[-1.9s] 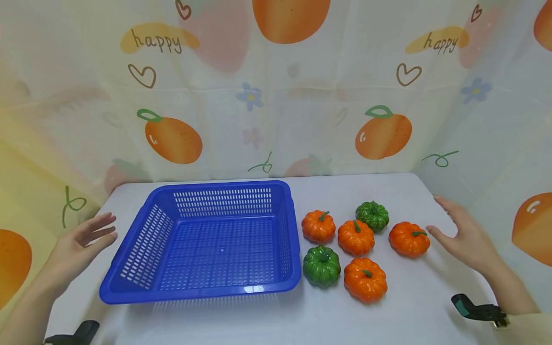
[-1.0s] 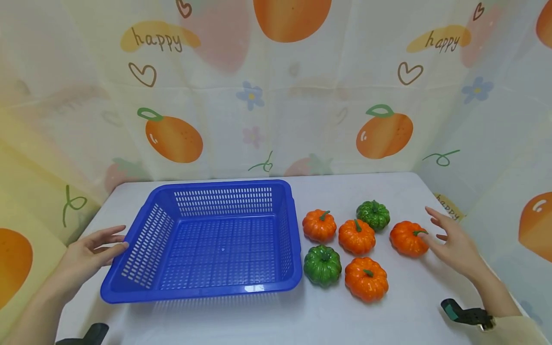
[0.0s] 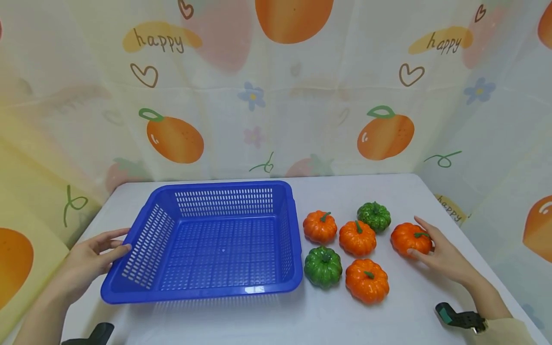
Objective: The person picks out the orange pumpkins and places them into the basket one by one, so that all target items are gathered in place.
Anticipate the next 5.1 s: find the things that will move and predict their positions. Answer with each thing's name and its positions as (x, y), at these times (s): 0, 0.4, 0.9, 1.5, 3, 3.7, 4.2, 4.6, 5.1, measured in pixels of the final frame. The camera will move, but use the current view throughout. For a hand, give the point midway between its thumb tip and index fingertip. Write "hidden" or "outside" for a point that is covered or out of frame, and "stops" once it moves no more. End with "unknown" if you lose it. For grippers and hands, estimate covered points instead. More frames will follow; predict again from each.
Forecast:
orange pumpkin: (411, 241) (411, 240) (411, 240) (409, 230) (373, 205) (341, 195) (321, 189) (304, 187) (280, 186)
right hand: (404, 233) (404, 236) (403, 236) (401, 227) (366, 204) (334, 194) (314, 188) (294, 187) (271, 184)

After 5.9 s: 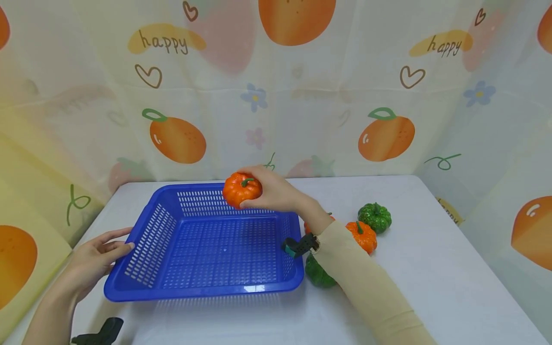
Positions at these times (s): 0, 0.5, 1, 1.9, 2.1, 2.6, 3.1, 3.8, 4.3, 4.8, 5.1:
orange pumpkin: (242, 191) (228, 199) (221, 211) (209, 222) (206, 225) (202, 230) stops
right hand: (234, 189) (220, 198) (213, 209) (201, 220) (199, 223) (194, 227) (191, 230) (190, 229) (194, 220) (200, 212) (202, 207)

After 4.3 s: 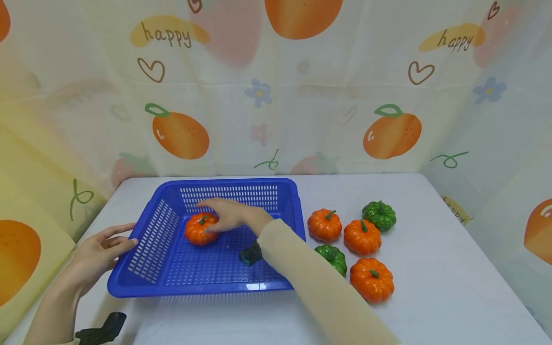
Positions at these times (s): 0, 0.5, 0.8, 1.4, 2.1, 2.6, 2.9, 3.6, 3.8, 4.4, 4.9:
right hand: (197, 217) (203, 209) (205, 204) (215, 197) (243, 192) (278, 197) (295, 209) (332, 228) (338, 233) (350, 254) (357, 269)

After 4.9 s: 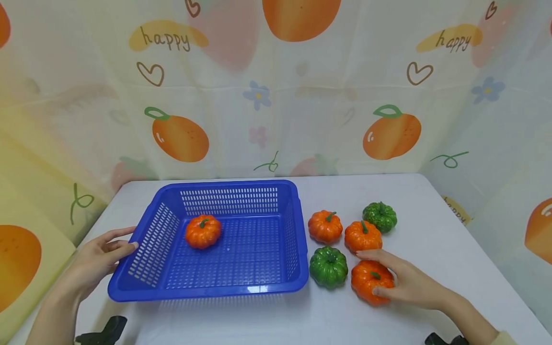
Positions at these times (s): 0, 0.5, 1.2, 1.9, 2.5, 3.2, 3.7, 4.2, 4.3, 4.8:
orange pumpkin: (373, 282) (373, 282) (373, 283) (373, 282) (373, 275) (372, 260) (365, 244) (358, 235) (355, 232) (342, 222)
right hand: (358, 271) (361, 275) (362, 278) (362, 278) (361, 271) (361, 257) (356, 241) (346, 230) (344, 229) (332, 218)

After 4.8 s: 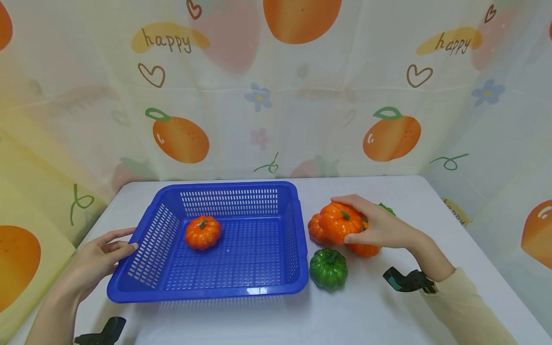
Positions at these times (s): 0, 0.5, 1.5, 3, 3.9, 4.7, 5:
orange pumpkin: (342, 223) (330, 214) (302, 204) (258, 209) (245, 217) (247, 224) (246, 225)
right hand: (332, 219) (321, 209) (292, 201) (249, 207) (235, 214) (236, 221) (235, 223)

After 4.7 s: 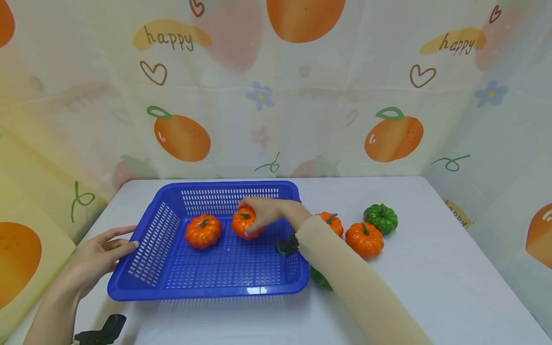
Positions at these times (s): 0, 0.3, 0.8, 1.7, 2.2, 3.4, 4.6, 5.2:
right hand: (237, 220) (236, 222) (236, 224) (238, 225) (238, 224) (239, 206) (276, 203) (305, 205)

